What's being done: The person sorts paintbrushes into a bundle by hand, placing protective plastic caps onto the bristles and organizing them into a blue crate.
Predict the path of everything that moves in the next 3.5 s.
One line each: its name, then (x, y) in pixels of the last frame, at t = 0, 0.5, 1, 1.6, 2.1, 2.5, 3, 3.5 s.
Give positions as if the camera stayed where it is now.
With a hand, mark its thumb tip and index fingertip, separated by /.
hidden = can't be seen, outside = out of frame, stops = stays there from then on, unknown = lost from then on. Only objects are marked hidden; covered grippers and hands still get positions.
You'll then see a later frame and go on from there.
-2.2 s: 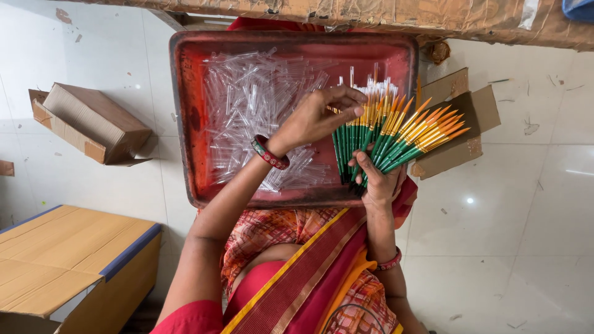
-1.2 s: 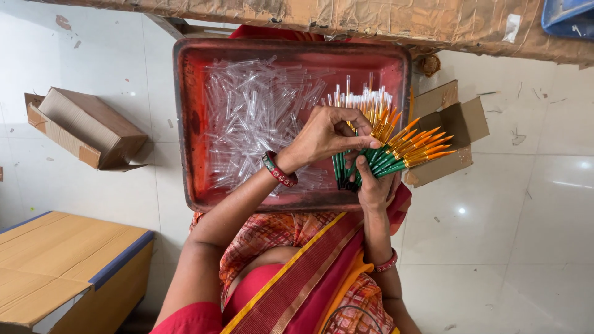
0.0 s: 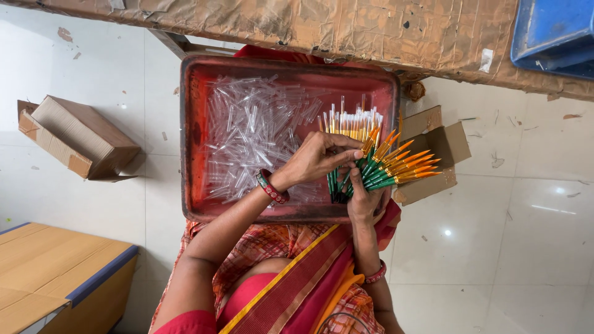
bundle of green paintbrushes with orange bristles: (385, 170) (388, 167) (387, 168) (391, 163) (391, 161) (387, 161) (379, 163) (376, 162)
single green paintbrush: hidden (364, 159) (352, 131) outside outside outside outside outside
left hand: (358, 155)/(361, 147) (357, 154)/(361, 149) (349, 140)/(347, 135) outside outside outside outside outside

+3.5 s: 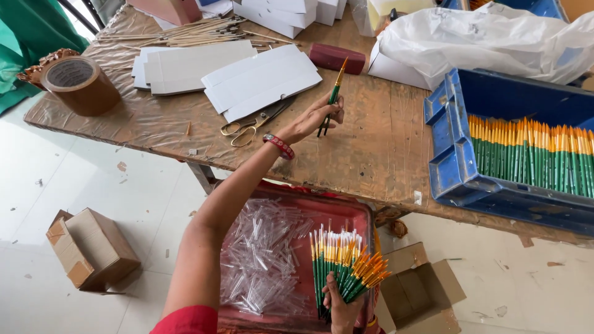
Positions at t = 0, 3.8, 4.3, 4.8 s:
single green paintbrush: (334, 93) (53, 2) (81, 7) hidden
single green paintbrush: (330, 108) (66, 3) (92, 10) hidden
left hand: (336, 104)/(339, 110) outside outside (215, 83)/(222, 88)

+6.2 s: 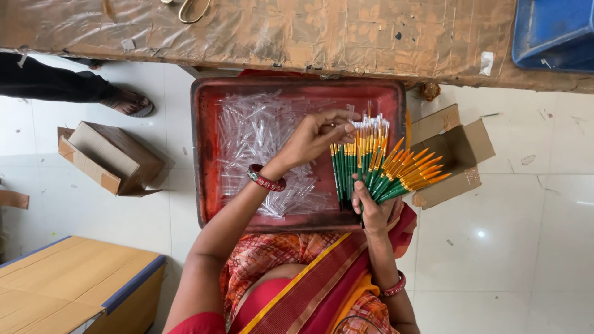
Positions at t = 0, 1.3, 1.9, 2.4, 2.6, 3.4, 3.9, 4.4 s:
bundle of green paintbrushes with orange bristles: (394, 181) hidden hidden (433, 246) (434, 196) (392, 185) (393, 185) (395, 173)
left hand: (348, 128)/(354, 116) (355, 222)/(351, 214) (355, 220)/(348, 212) (354, 213)/(349, 205) (353, 210)/(350, 201) (334, 331)/(344, 327) (327, 123)/(326, 123) (328, 139)/(321, 134)
right hand: (361, 182)/(362, 176) (393, 259)/(395, 264) unknown

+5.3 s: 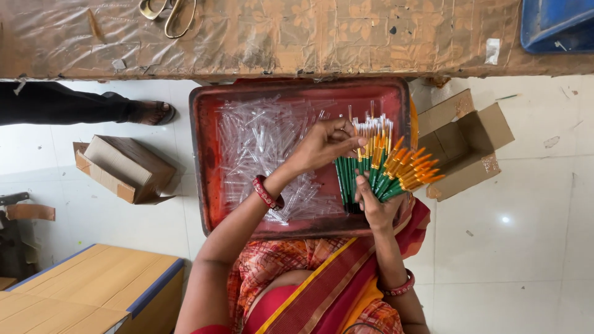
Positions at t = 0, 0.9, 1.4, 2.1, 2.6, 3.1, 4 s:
bundle of green paintbrushes with orange bristles: (394, 176) (402, 173) (387, 172) (381, 157) (401, 162) (401, 177) (390, 151)
clear plastic brush cap: (355, 133) (344, 110) hidden hidden hidden hidden hidden
clear plastic brush cap: hidden hidden hidden hidden (342, 140) (347, 113) hidden
left hand: (359, 139)/(357, 142) (345, 121)/(357, 114) (359, 147)/(352, 151) (346, 176)/(341, 181) (336, 149)/(340, 141) (345, 123)/(360, 123) (343, 198)/(338, 190)
right hand: (362, 177)/(362, 176) (364, 181)/(366, 175) (360, 174)/(365, 171) (373, 159)/(387, 150) (373, 166)/(372, 165) (365, 184)/(364, 180) (374, 154)/(377, 148)

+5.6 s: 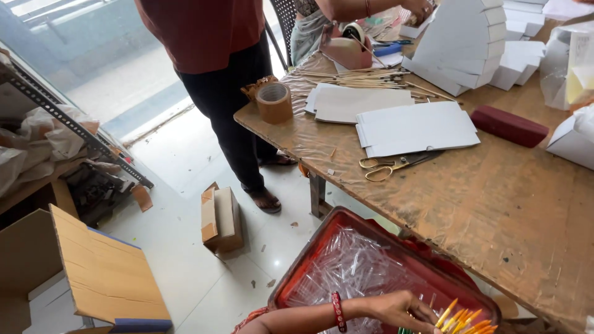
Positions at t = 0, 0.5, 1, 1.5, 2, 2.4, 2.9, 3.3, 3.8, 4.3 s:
left hand: (430, 331)/(434, 332) (437, 321)/(447, 311) (334, 67)/(357, 43) (473, 186)/(483, 181) (483, 229)/(495, 218) (483, 234)/(486, 226) (450, 279)/(455, 278) (424, 286)/(416, 279) (417, 293)/(414, 284) (426, 297)/(416, 289)

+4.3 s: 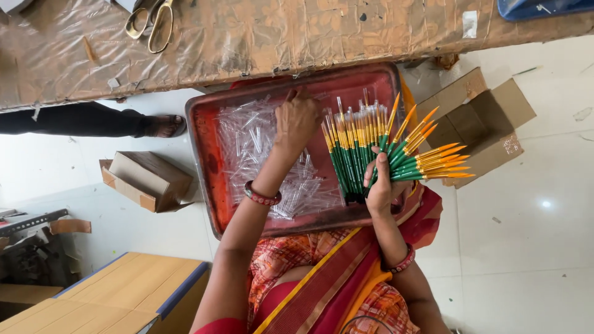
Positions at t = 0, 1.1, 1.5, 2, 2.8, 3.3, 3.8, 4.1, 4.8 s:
bundle of green paintbrushes with orange bristles: (408, 160) (398, 177) (390, 160) (395, 173) (394, 159) (400, 173) (376, 177) (360, 169) (383, 168)
clear plastic brush cap: hidden hidden hidden hidden (345, 126) (323, 105) hidden hidden hidden
left hand: (323, 112)/(312, 112) (341, 131)/(352, 127) (338, 133)/(330, 124) (315, 108)/(332, 103) (341, 133)/(349, 124) (318, 111)/(334, 108) (340, 141)/(339, 143) (298, 141)/(299, 136) (149, 9)/(80, 7)
right hand: (383, 155)/(377, 152) (361, 179)/(365, 173) (367, 164)/(371, 155) (361, 182)/(363, 175) (365, 166)/(366, 156) (365, 183)/(365, 175) (355, 184)/(358, 176) (348, 179)/(364, 165) (359, 174)/(364, 161)

